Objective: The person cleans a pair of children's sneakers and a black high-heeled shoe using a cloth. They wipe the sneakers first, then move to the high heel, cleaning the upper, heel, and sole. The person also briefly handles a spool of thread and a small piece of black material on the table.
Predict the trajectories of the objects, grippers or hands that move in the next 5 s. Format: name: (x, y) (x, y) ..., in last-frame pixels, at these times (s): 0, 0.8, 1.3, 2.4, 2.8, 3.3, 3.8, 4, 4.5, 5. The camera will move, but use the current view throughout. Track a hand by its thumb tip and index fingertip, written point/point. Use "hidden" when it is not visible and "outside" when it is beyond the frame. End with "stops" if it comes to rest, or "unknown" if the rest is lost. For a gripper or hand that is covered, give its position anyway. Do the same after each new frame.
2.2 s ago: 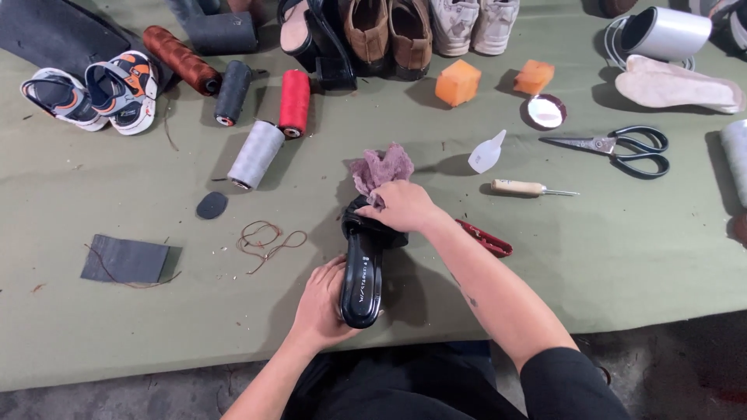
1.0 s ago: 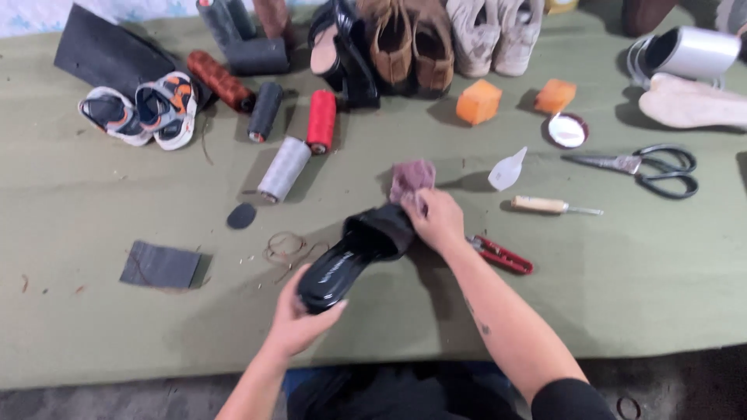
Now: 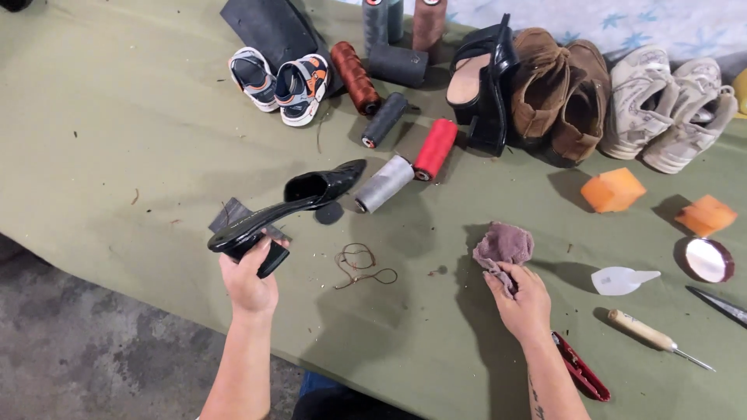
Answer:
black high-heeled mule sandal: (286, 210) (301, 131) (300, 139) (302, 142) (307, 139) (305, 138) (299, 144) stops
loose piece of brown thread: (362, 266) (362, 266) (362, 266) (362, 266) (362, 266) (362, 266) (362, 266) (377, 273) (362, 273) (356, 272)
left hand: (270, 241)/(267, 234) (301, 148)/(289, 138) (303, 165)/(278, 156) (301, 183)/(268, 167) (300, 182)/(276, 169) (296, 178)/(254, 156) (379, 287)/(363, 244) (372, 278)/(369, 267) (351, 262)/(356, 260) (343, 262)/(349, 256)

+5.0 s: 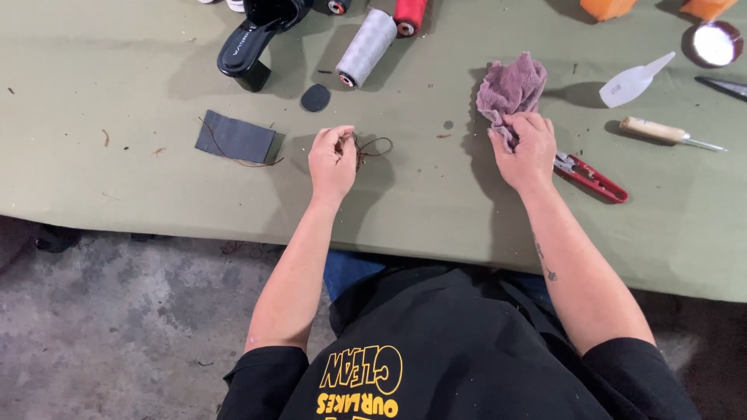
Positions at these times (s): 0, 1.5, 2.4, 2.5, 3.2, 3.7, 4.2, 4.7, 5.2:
black high-heeled mule sandal: outside outside outside outside outside (417, 83) (435, 130) (450, 105) (456, 126)
left hand: (348, 141)/(353, 134) (238, 259)/(235, 262) unknown
right hand: (493, 136)/(505, 124) (496, 132)/(507, 124) (477, 137)/(487, 126) (482, 133)/(489, 127) (492, 126)/(495, 120) (492, 137)/(494, 123) (500, 122)/(501, 112) (495, 120)/(498, 117) (493, 129)/(494, 122)

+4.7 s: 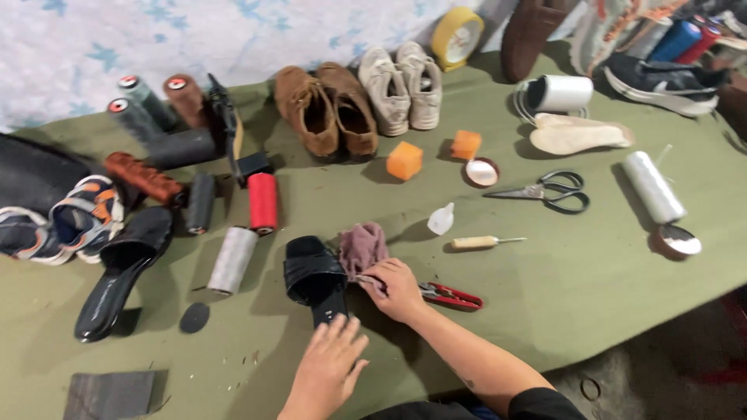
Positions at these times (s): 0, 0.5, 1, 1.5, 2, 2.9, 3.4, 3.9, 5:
black high-heeled mule sandal: (319, 286) (322, 308) stops
mauve cleaning cloth: (363, 249) (362, 250) (367, 265) (367, 265) (367, 265) (367, 265) (393, 275) (387, 318) (393, 285)
left hand: (363, 363)/(366, 339) (380, 361)/(368, 325) (347, 346)/(347, 356) (315, 315)/(317, 319) (313, 313)/(315, 317) (314, 310)/(316, 314) (317, 312)/(318, 317) (346, 294)/(340, 268) (345, 289)/(342, 287)
right hand: (361, 282)/(362, 277) (364, 284)/(362, 277) (394, 298)/(396, 294) (484, 258)/(497, 241) (589, 227)/(611, 223) (389, 316)/(395, 286) (410, 265)/(400, 267) (399, 271)/(375, 287) (430, 274)/(423, 265)

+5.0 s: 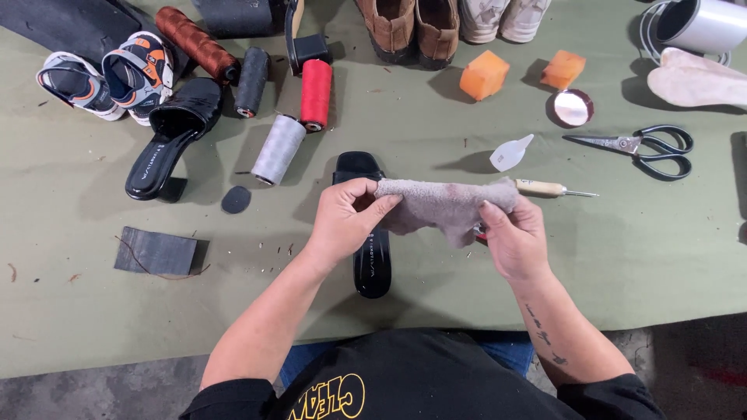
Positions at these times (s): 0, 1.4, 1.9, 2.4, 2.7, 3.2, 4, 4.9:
mauve cleaning cloth: (446, 207) (424, 236) (448, 230) (441, 228) (467, 226) outside outside hidden
left hand: (394, 199)/(391, 196) (418, 239)/(419, 212) (437, 242)/(434, 207) (445, 247)/(436, 194) (450, 249)/(438, 202) (317, 208)/(308, 192) (314, 219)/(311, 214) (318, 221)/(314, 214)
right hand: (487, 204)/(482, 193) (427, 271)/(426, 238) (449, 232)/(467, 226) (434, 261)/(441, 215) (463, 214)/(465, 198) outside (740, 222)/outside unknown

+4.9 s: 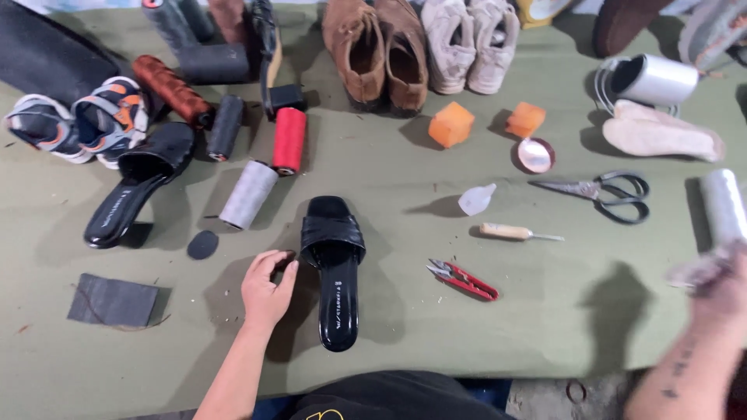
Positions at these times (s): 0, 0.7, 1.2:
black high-heeled mule sandal: (335, 270) (335, 270) (292, 258)
mauve cleaning cloth: hidden (436, 260) (362, 240)
left hand: (293, 264)/(290, 256) (373, 362)/(335, 301) (300, 324)/(279, 279)

